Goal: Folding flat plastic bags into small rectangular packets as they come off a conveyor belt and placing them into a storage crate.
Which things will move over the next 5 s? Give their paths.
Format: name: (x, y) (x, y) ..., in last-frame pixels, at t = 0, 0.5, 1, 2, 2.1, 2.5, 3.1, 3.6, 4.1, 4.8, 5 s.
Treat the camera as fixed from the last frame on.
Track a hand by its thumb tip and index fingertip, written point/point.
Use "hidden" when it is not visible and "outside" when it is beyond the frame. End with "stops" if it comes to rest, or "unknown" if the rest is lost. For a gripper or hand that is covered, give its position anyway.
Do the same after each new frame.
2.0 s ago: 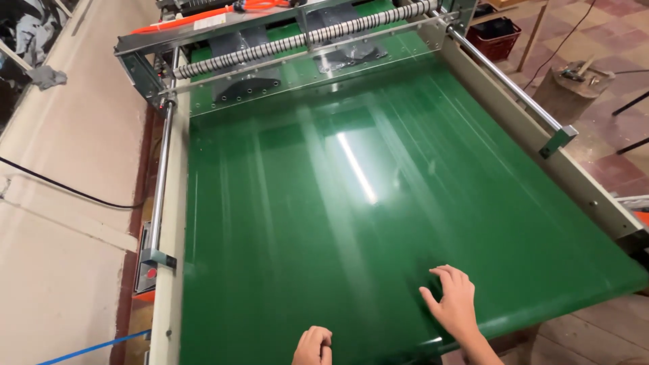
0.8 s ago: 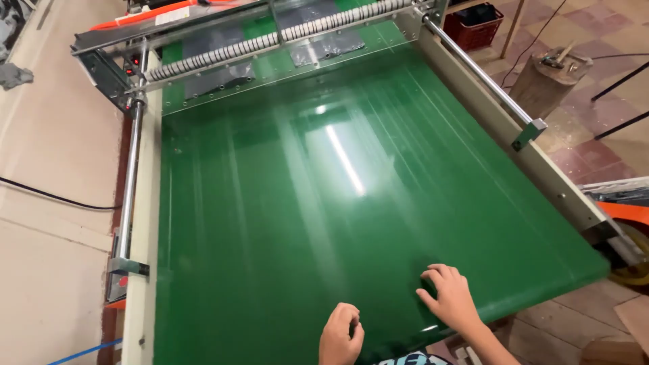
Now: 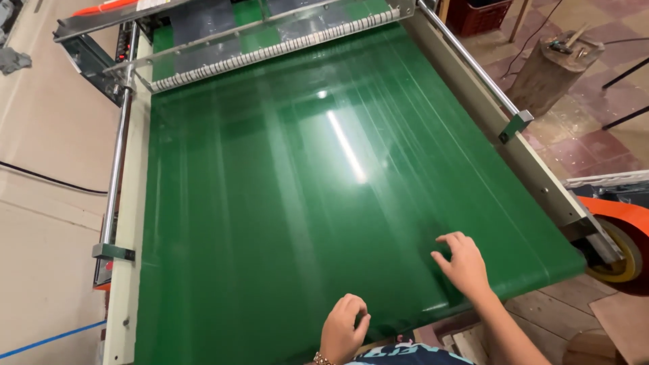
black plastic bag: (304, 12) (304, 12) (304, 12) (397, 224) (392, 214) (386, 198) (383, 201) (386, 213) (388, 214) (387, 218) (393, 218)
left hand: (365, 315)/(363, 317) (377, 323)/(371, 310) (399, 331)/(393, 290) (372, 317)/(372, 317) (359, 293)/(359, 296) (326, 170)/(323, 174) (347, 179)/(337, 173) (314, 196)/(343, 198) (349, 222)/(337, 205) (362, 257)/(357, 246) (370, 259)/(366, 259)
right hand: (434, 254)/(438, 242) (445, 241)/(456, 225) (447, 221)/(468, 205) (501, 266)/(487, 265) (510, 247)/(474, 246) (425, 144)/(408, 158) (400, 164)/(406, 143) (432, 196)/(427, 193) (424, 224)/(420, 208) (392, 236)/(390, 208) (377, 266)/(370, 240)

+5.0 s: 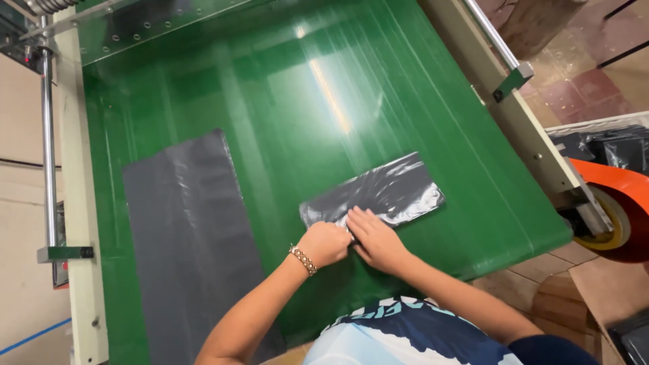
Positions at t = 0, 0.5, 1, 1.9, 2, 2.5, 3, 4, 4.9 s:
black plastic bag: (373, 195) (398, 198) stops
black plastic bag: (195, 248) (195, 248) (195, 248) (197, 216) (197, 206) (222, 197) (216, 192) (213, 216) (251, 226)
left hand: (349, 239)/(345, 240) (376, 183)/(364, 190) (323, 306)/(298, 270) (114, 267)/(112, 262) (104, 220)/(101, 217) (134, 165)/(128, 165) (139, 181)/(170, 182) (167, 263)/(164, 265) (214, 230)/(201, 229)
right hand: (357, 248)/(348, 222) (416, 208)/(407, 208) (352, 281)/(345, 254) (225, 250)/(225, 236) (214, 201)/(217, 194) (211, 146)/(212, 128) (206, 153)/(205, 140) (194, 257)/(163, 241) (240, 236)/(241, 236)

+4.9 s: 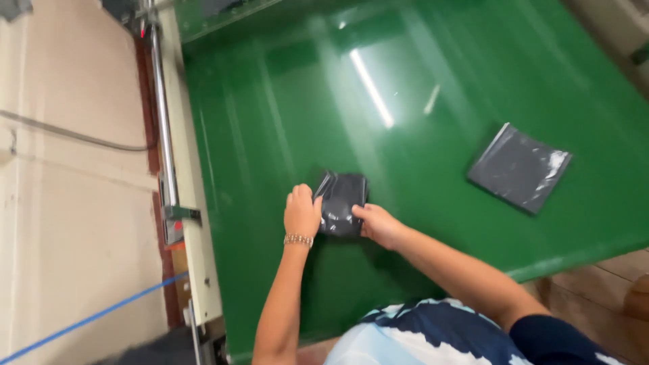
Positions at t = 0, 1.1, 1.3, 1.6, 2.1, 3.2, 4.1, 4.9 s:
black plastic bag: (520, 167) (521, 175) (604, 175) outside outside hidden hidden hidden
black plastic bag: (342, 203) (552, 167) outside outside outside hidden hidden hidden
left hand: (326, 199)/(313, 198) (505, 156)/(491, 145) (594, 169)/(597, 155) outside (629, 231)/(632, 222) (507, 260)/(505, 253) (367, 299)/(365, 295) (412, 280)/(408, 286)
right hand: (352, 206)/(350, 207) (539, 172)/(582, 127) (618, 174)/(637, 134) outside outside outside (459, 244)/(463, 235) (495, 229)/(504, 233)

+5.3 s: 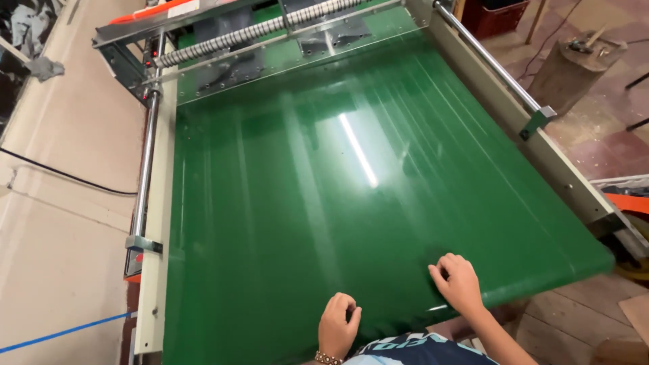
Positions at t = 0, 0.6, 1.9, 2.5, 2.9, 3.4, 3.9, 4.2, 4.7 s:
black plastic bag: (327, 24) (327, 24) (327, 24) (327, 24) (327, 24) (409, 204) (408, 226) (397, 208) (391, 204)
left hand: (354, 309)/(350, 314) (335, 291)/(331, 301) (358, 298)/(350, 299) (394, 319)/(385, 306) (404, 323)/(400, 295) (417, 326)/(413, 293) (399, 311)/(400, 311) (350, 212)/(349, 212) (339, 177)/(333, 172)
right hand: (432, 267)/(443, 278) (432, 268)/(447, 280) (447, 258)/(452, 254) (470, 252)/(481, 243) (476, 245)/(492, 233) (485, 260)/(519, 253) (521, 273)/(513, 266) (474, 182)/(458, 181) (402, 163)/(416, 147)

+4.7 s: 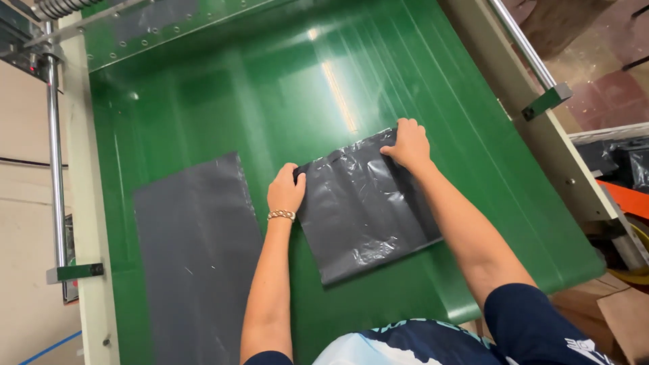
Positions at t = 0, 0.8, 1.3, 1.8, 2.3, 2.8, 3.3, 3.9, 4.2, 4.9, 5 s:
black plastic bag: (367, 206) (372, 237) (381, 245) (380, 236) (397, 236) stops
black plastic bag: (198, 262) (198, 262) (198, 262) (198, 262) (198, 262) (198, 262) (215, 280) (213, 288) (216, 235) (225, 215) (225, 216)
left hand: (304, 177)/(296, 171) (287, 232)/(312, 226) (374, 252)/(359, 226) (344, 278)/(340, 276) (366, 218)/(365, 227) (362, 242)/(341, 238) (269, 323)/(238, 310) (226, 328)/(228, 307) (117, 267)/(162, 264) (147, 231)/(137, 234) (151, 231)/(132, 228)
right hand: (381, 152)/(398, 130) (433, 234)/(428, 229) (361, 256)/(363, 218) (371, 279)/(359, 247) (408, 259)/(401, 253) (421, 264)/(432, 241) outside outside (235, 249)/(230, 240) (229, 178)/(231, 151) (230, 180)/(237, 156)

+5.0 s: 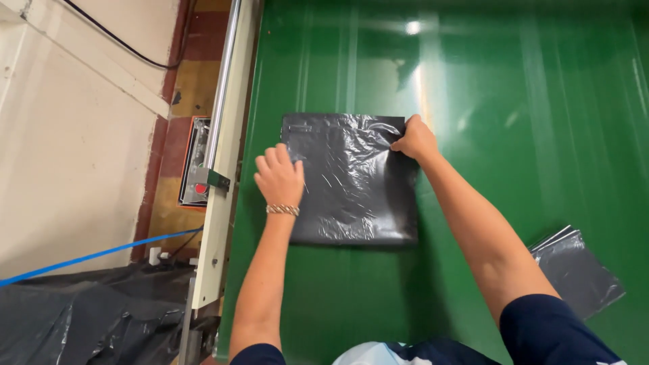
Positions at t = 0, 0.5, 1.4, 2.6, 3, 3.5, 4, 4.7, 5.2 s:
black plastic bag: (576, 270) (576, 270) (576, 270) (576, 270) (576, 270) (576, 270) (576, 270) (555, 284) (541, 268)
black plastic bag: (350, 179) (348, 185) (344, 213) (345, 217) (345, 213) (357, 256) (376, 234) (575, 290) (565, 274)
left hand: (304, 167)/(289, 157) (336, 181)/(336, 177) (281, 240)/(282, 211) (339, 235)/(331, 201) (301, 243)/(300, 237) (343, 254)/(342, 265) (352, 218)/(339, 218) (549, 259)/(536, 250) (550, 248)/(538, 232)
right hand: (394, 148)/(407, 126) (391, 152)/(404, 136) (408, 233)/(397, 206) (344, 226)/(356, 191) (345, 238)/(348, 208) (359, 302)/(344, 292) (387, 249)/(382, 244) (583, 302)/(623, 292) (591, 298)/(639, 286)

